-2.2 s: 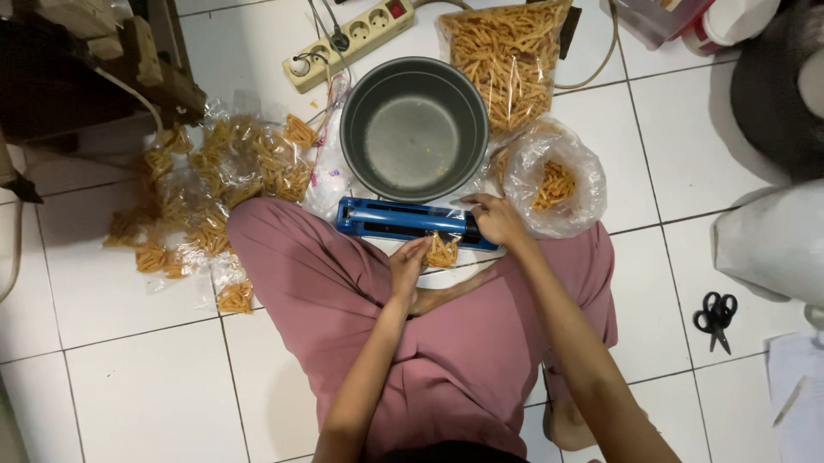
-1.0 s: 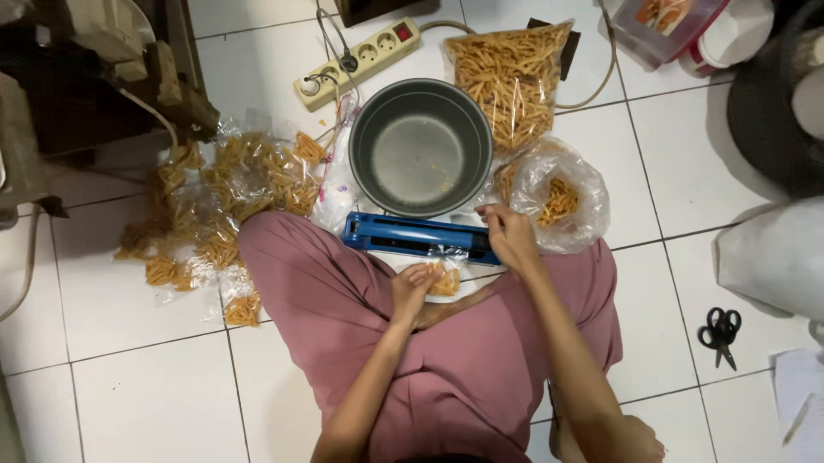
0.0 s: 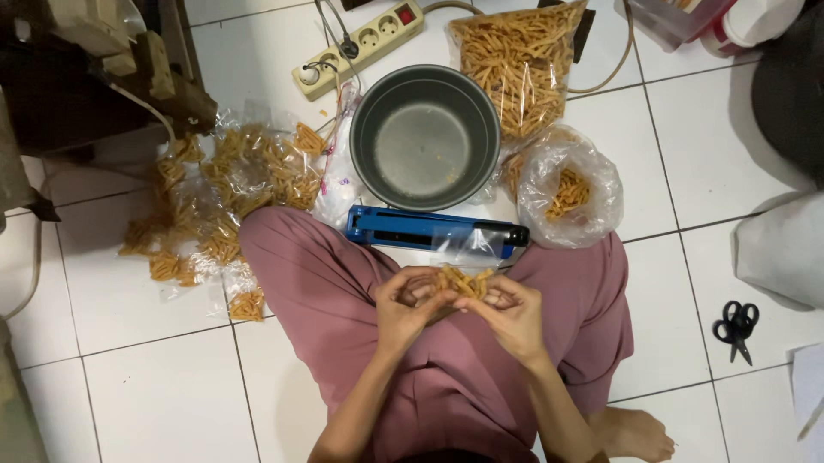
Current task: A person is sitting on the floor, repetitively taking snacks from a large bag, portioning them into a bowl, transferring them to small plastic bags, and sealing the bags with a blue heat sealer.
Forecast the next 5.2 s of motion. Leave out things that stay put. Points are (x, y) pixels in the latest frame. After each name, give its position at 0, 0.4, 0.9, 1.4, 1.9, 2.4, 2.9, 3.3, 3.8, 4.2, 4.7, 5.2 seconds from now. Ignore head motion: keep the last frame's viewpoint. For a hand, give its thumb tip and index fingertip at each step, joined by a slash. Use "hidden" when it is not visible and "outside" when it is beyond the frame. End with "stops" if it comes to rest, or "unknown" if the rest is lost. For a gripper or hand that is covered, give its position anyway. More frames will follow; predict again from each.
small clear bag of snack sticks: (466, 275) (467, 270) (454, 279) (455, 273) (421, 255) (408, 234) (426, 247) (428, 252) (429, 247) (435, 252) (282, 200) hidden
left hand: (456, 293)/(436, 268) (465, 298)/(447, 277) (443, 268)/(437, 258) (447, 264)/(446, 258) (403, 244)/(406, 241) (387, 218)/(389, 211) (440, 246)/(418, 218) (438, 256)/(410, 221) (443, 249)/(411, 214) (445, 255)/(414, 220) (284, 195)/(281, 198) (291, 203)/(274, 197)
right hand: (449, 301)/(466, 291) (462, 290)/(470, 286) (452, 292)/(465, 294) (464, 265)/(462, 264) (488, 215)/(504, 200) (420, 188)/(413, 180) (439, 216)/(437, 205) (464, 128)/(476, 105) (440, 206)/(438, 128) (446, 150)/(467, 89) (557, 137)/(565, 133) (548, 210)/(558, 177)

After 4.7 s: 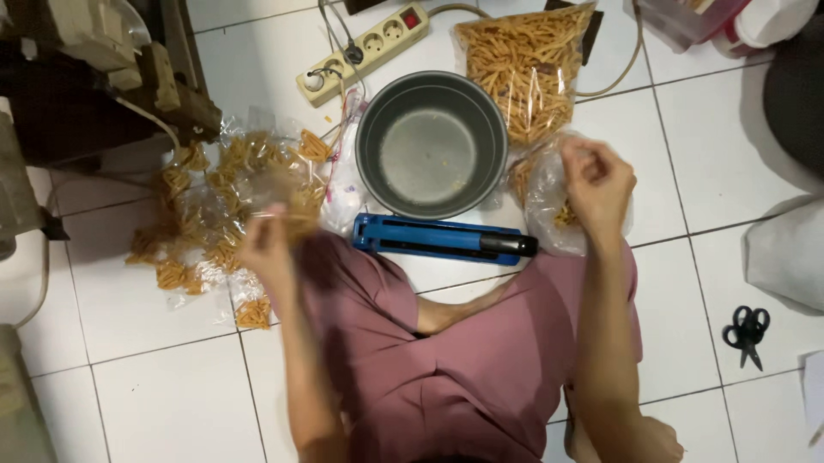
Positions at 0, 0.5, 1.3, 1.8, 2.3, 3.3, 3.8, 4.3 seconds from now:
small clear plastic bag: hidden hidden hidden hidden (333, 188) (337, 196) (345, 201) (340, 204)
left hand: (286, 208)/(282, 210) (293, 212)/(276, 207) (344, 215)/(342, 213) (349, 208)/(353, 210) (335, 203)/(331, 199) (343, 203)/(330, 198) (343, 214)/(347, 204) (346, 214)/(344, 210)
right hand: (562, 146)/(570, 141) (552, 216)/(562, 183) (550, 223)/(553, 212) (543, 227)/(551, 214) (547, 218)/(554, 203) (547, 225)/(556, 210) (548, 213)/(549, 206) (547, 221)/(559, 207)

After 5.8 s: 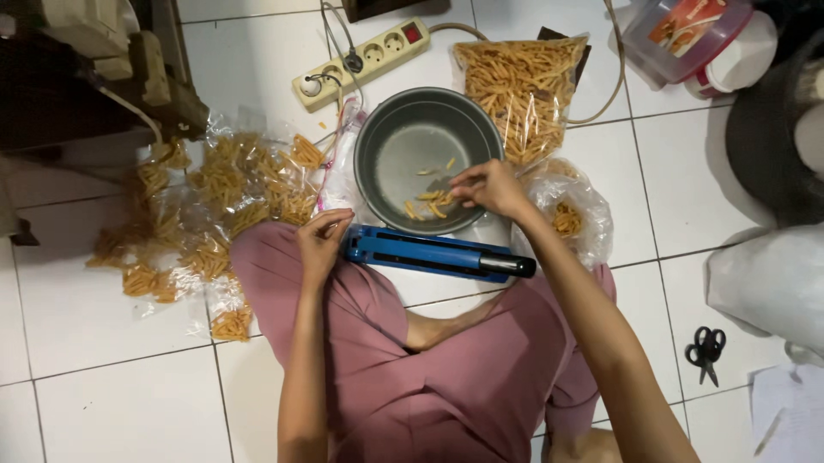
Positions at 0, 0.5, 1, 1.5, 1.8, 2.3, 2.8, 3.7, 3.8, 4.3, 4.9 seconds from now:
small clear plastic bag: (345, 206) (347, 204) (349, 205) (347, 205) (347, 205) (346, 207) (344, 207) (421, 225) (423, 224) (426, 269) (432, 238)
handful of orange snack sticks: hidden hidden hidden (555, 222) (561, 232) (485, 200) (429, 206) hidden hidden hidden hidden
left hand: (350, 220)/(351, 214) (352, 220)/(353, 215) (352, 222)/(354, 216) (350, 221)/(351, 216) (350, 222)/(350, 216) (348, 223)/(348, 218) (337, 217)/(342, 206) (391, 250)/(390, 236) (396, 250)/(394, 235) (427, 262)/(417, 255) (411, 260)/(419, 261)
right hand: (452, 196)/(449, 183) (551, 240)/(549, 227) (538, 245)/(543, 240) (545, 237)/(546, 230) (567, 233)/(571, 223) (487, 204)/(490, 190) (467, 204)/(465, 182) (451, 217)/(474, 159) (456, 202)/(482, 161) (428, 259)/(433, 251) (448, 239)/(446, 231)

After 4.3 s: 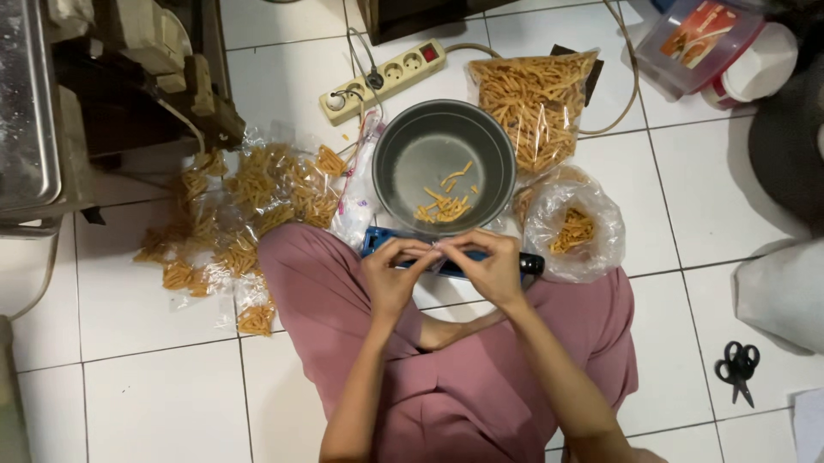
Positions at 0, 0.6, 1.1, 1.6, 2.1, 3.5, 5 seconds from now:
small clear plastic bag: (438, 257) (444, 230) (439, 244) (437, 252) (438, 251) (414, 247) (433, 234)
left hand: (439, 252)/(430, 244) (425, 250)/(431, 250) (439, 259)/(437, 237) (427, 254)/(429, 227) (417, 251)/(420, 243) (441, 244)/(432, 236) (465, 240)/(452, 217)
right hand: (440, 248)/(444, 240) (459, 231)/(457, 223) (449, 229)/(463, 216) (449, 255)/(457, 201) (459, 250)/(465, 202) (464, 193)/(461, 188) (451, 240)/(451, 223)

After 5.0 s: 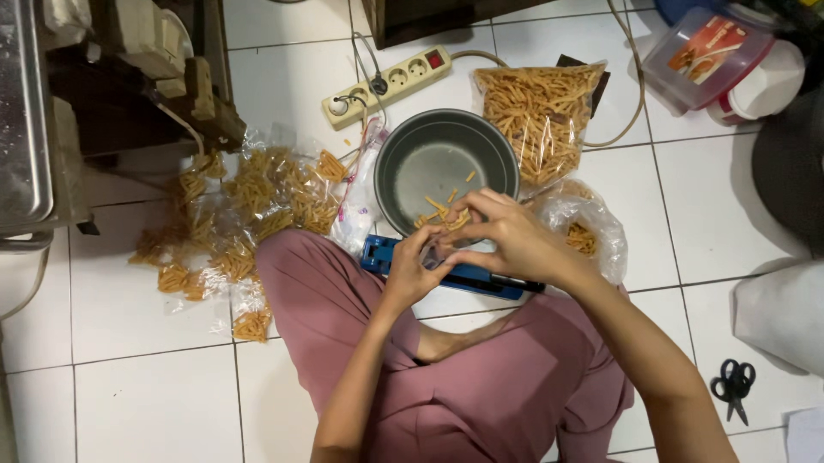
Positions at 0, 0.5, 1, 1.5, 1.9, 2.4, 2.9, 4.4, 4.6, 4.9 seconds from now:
small clear plastic bag: (431, 250) (394, 237) (398, 237) (419, 212) (437, 195) (441, 202) (440, 208) (422, 203) (404, 202) (396, 207)
small bunch of orange snack sticks: hidden (450, 215) (450, 208) (458, 200) (473, 177) (468, 188) hidden hidden hidden hidden
left hand: (464, 256)/(451, 233) (416, 229)/(405, 214) (418, 238)/(411, 205) (419, 228)/(418, 197) (428, 213)/(425, 188) (442, 215)/(437, 193) (458, 216)/(450, 195) (443, 201)/(440, 186) (423, 201)/(413, 178) (414, 200)/(403, 189)
right hand: (450, 260)/(451, 243) (460, 224)/(444, 204) (456, 211)/(453, 208) (458, 198)/(459, 190) (475, 168)/(474, 159) (457, 185)/(458, 171) (459, 185)/(459, 175) (451, 157)/(453, 154) (473, 186)/(469, 181) (477, 189)/(478, 191)

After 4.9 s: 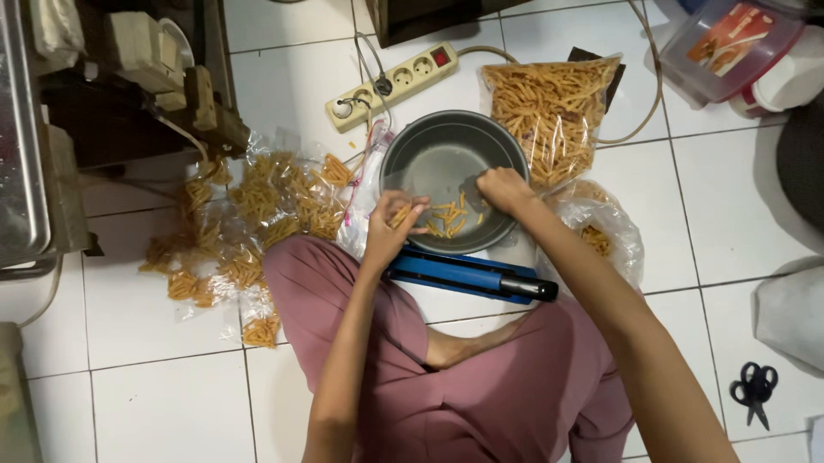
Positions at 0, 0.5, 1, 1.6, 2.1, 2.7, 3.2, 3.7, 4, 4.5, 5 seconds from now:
small clear plastic bag: (403, 215) (409, 218) (414, 222) (435, 223) (413, 224) (416, 225) (436, 226) (435, 229) (428, 232) (426, 229) (414, 224)
left hand: (421, 207)/(410, 196) (433, 215)/(420, 194) (447, 225)/(438, 208) (458, 230)/(451, 210) (435, 222)/(430, 196) (436, 223)/(433, 200) (457, 235)/(454, 208) (458, 243)/(456, 221) (451, 236)/(453, 218) (452, 237)/(450, 226) (445, 236)/(434, 212)
right hand: (486, 191)/(487, 192) (476, 216)/(478, 207) (481, 205)/(483, 202) (454, 210)/(450, 210) (463, 211)/(450, 191) (462, 215)/(462, 208) (464, 202)/(463, 200) (456, 224)/(467, 224) (440, 223)/(453, 228) (435, 205)/(443, 218) (461, 149)/(463, 160)

